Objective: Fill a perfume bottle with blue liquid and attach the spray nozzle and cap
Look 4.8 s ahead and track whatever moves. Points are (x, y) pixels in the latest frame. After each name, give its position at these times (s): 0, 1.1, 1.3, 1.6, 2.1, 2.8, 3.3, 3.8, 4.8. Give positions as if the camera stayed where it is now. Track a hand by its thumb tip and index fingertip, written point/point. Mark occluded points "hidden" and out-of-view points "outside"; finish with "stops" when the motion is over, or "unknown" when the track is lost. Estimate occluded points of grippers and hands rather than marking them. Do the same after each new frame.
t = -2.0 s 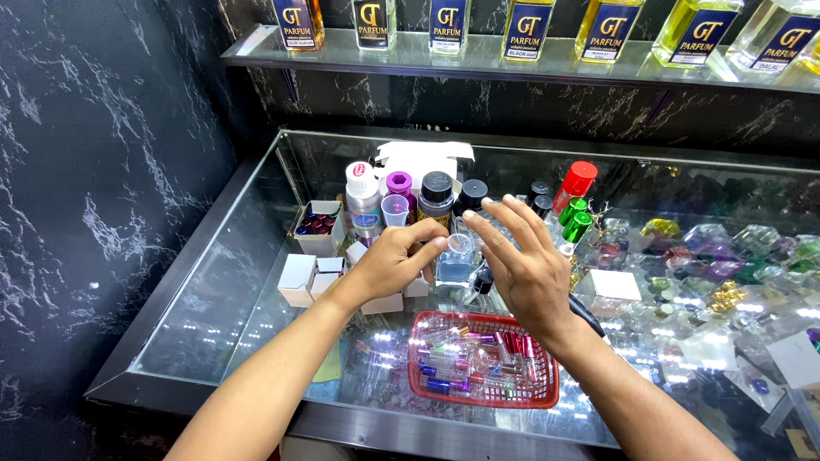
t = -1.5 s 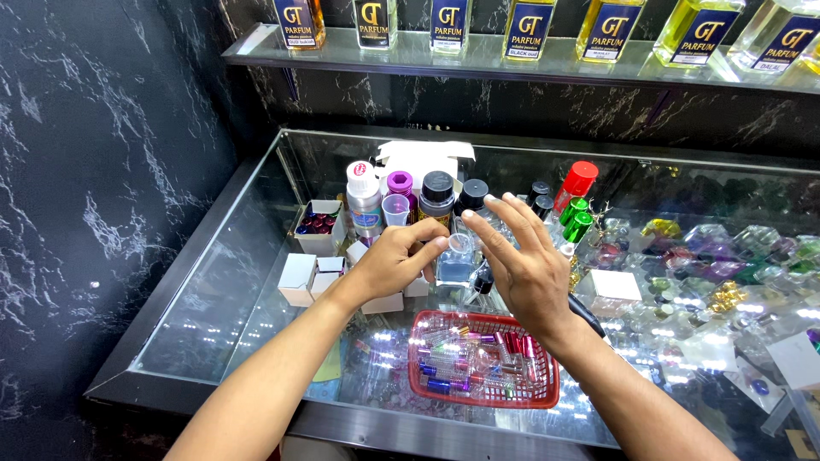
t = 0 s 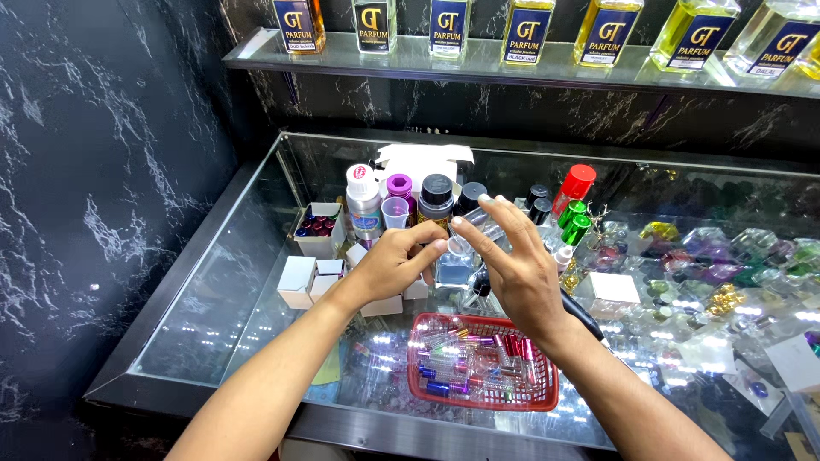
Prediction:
clear measuring beaker: (482, 227) (507, 224) (505, 230) (494, 239) (488, 246) (482, 248) hidden hidden (475, 254)
left hand: (442, 242)/(450, 248) (440, 244)/(448, 246) (446, 256)/(448, 243) (449, 274)/(451, 245) stops
right hand: (492, 246)/(455, 222) (491, 247)/(515, 200) (488, 252)/(506, 207) (480, 257)/(495, 214) (479, 265)/(487, 224) (479, 266)/(479, 227) (470, 255)/(461, 245) (478, 248)/(472, 245) (499, 244)/(491, 230)

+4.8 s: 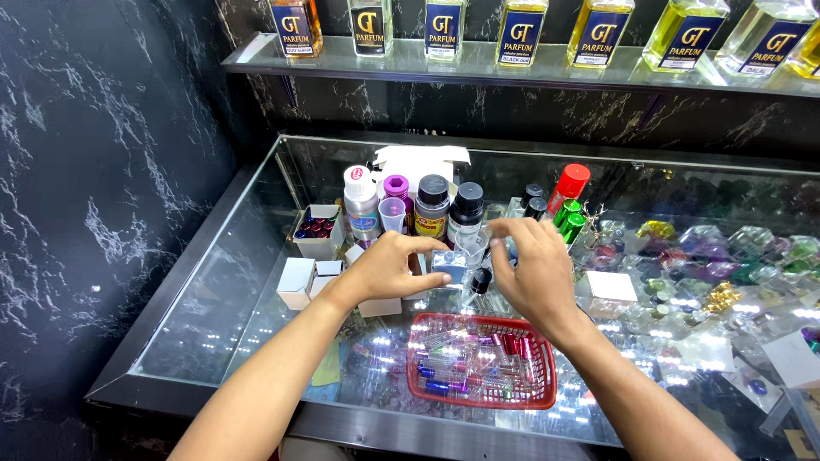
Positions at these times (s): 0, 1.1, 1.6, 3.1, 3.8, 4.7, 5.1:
black spray nozzle: hidden (490, 253) (489, 255) (497, 232) (462, 248) stops
right hand: (496, 242)/(488, 229) (492, 257)/(492, 248) (492, 266)/(492, 251) (487, 239)/(499, 222) (471, 254)/(464, 240) stops

